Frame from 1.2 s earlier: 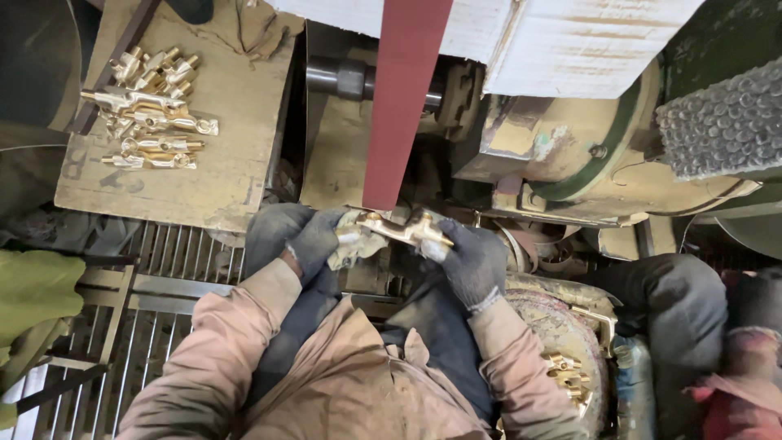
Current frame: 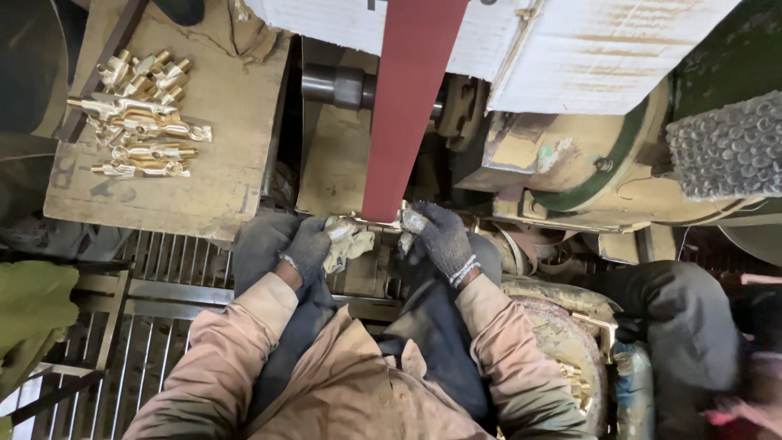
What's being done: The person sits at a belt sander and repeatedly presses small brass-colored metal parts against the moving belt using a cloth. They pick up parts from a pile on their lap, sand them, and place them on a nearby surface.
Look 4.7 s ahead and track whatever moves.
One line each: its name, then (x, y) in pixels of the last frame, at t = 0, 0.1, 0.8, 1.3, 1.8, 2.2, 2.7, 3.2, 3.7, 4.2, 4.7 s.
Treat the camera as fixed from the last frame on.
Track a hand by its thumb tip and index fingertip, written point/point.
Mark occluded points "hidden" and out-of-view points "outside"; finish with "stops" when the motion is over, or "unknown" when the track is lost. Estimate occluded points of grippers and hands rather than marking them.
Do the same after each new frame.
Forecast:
brass tap body: (382, 225) (382, 225) (388, 300) (566, 367) (562, 399) (551, 348) stops
brass tap body: (139, 171) (139, 171) (139, 171) (139, 171) (139, 171) (139, 171) (139, 171) (139, 171) (156, 165) (205, 229) (353, 293)
crumpled pale cloth: (347, 243) (345, 243) (344, 276) (244, 268) (253, 278) (239, 279) (222, 270) (107, 176) (109, 156) (155, 245) (290, 295)
left hand: (352, 221)/(357, 227) (351, 220)/(356, 228) (352, 271)/(371, 252) (251, 269)/(246, 239) (269, 283)/(244, 234) (262, 276)/(230, 242) (244, 274)/(229, 247) (123, 162)/(95, 150) (121, 147)/(107, 143) (169, 229)/(150, 221) (278, 267)/(285, 272)
right hand: (409, 216)/(402, 214) (408, 213)/(401, 216) (406, 333)/(404, 294) (558, 385)/(559, 356) (581, 416)/(582, 404) (571, 357)/(573, 349) (535, 329)/(543, 314) (435, 271)/(433, 256) (440, 260)/(443, 249) (436, 267)/(437, 253) (368, 331)/(377, 275)

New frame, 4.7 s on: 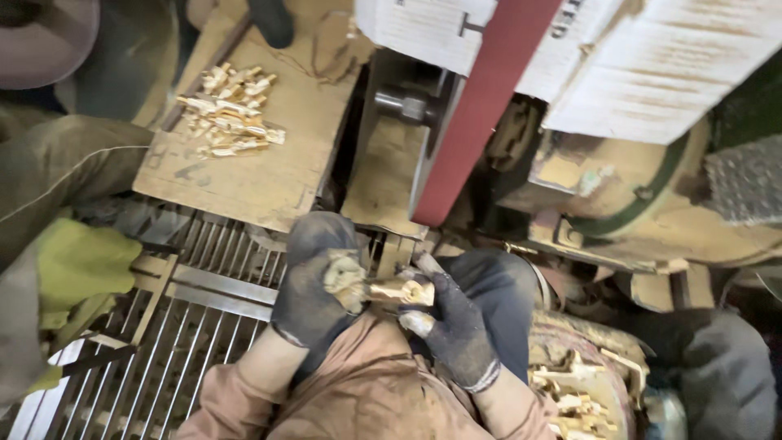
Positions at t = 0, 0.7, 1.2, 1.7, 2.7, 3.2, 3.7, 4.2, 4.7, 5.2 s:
brass tap body: (393, 291) (434, 273) (427, 240) (424, 237) (415, 243) (415, 237) (427, 287) (417, 294) (401, 231) (408, 227)
crumpled pale cloth: (345, 276) (393, 272) (399, 247) (399, 251) (399, 267) (395, 260) (380, 287) (386, 290) (377, 234) (385, 233)
left hand: (338, 250)/(344, 254) (405, 277)/(411, 260) (418, 249)/(412, 227) (420, 249)/(414, 236) (419, 250)/(424, 248) (411, 236)/(421, 236) (387, 295)/(405, 273) (385, 284)/(399, 263) (391, 226)/(396, 198) (397, 211)/(400, 202)
right hand: (411, 318)/(423, 270) (465, 285)/(473, 252) (453, 251)/(463, 234) (449, 235)/(459, 207) (446, 195)/(440, 198) (442, 205)/(433, 209) (463, 301)/(466, 270) (456, 321)/(458, 278) (437, 249)/(446, 243) (442, 225)/(433, 227)

